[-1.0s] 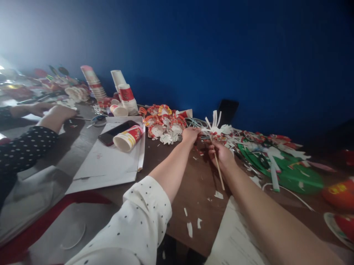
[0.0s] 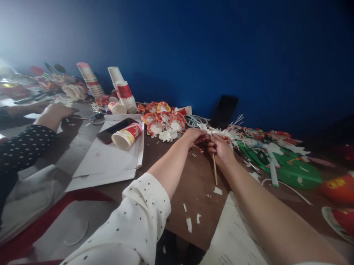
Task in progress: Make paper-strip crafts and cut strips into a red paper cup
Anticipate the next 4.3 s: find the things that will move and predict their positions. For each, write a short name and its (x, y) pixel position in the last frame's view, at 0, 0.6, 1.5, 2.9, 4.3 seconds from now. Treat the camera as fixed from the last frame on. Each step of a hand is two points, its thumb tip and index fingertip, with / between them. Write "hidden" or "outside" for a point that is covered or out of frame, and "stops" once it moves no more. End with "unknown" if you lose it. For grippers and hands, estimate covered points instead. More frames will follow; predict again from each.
right hand: (209, 137)/(210, 134) (208, 136)/(209, 135) (208, 137)/(209, 134) (210, 139)/(205, 139) (208, 139)/(204, 136)

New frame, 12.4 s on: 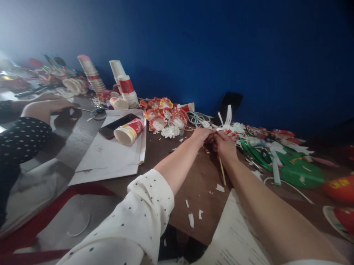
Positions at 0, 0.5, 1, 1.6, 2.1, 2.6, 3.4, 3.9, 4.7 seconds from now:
white and red fringed paper craft: (227, 128) (229, 126) (229, 125) (224, 123) (224, 124) (219, 124) (224, 126) (219, 124) (223, 124)

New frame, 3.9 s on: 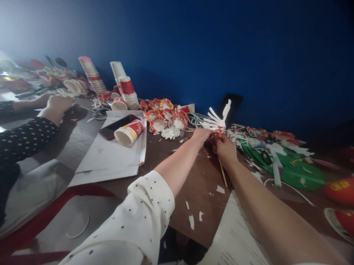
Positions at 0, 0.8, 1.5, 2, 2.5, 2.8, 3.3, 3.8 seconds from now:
right hand: (212, 135)/(214, 139) (214, 135)/(217, 134) (215, 135)/(218, 133) (214, 135)/(217, 133) (212, 135)/(214, 135) stops

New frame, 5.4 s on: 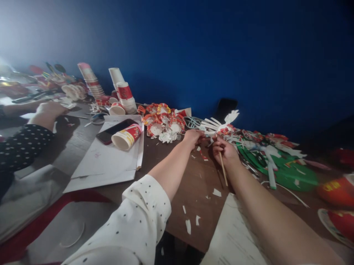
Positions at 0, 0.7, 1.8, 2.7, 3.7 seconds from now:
white and red fringed paper craft: (222, 128) (218, 132) (227, 136) (226, 135) (224, 136)
thin wooden stick: (223, 166) (213, 166) (218, 166) (217, 165) (220, 169)
left hand: (204, 132)/(204, 131) (203, 132)/(202, 130) (206, 134)/(207, 134) (208, 135)/(208, 135) (212, 136)/(210, 138)
right hand: (216, 137)/(220, 136) (208, 139)/(208, 136) (211, 138)/(213, 138) (211, 139)/(212, 135) (209, 140)/(206, 142)

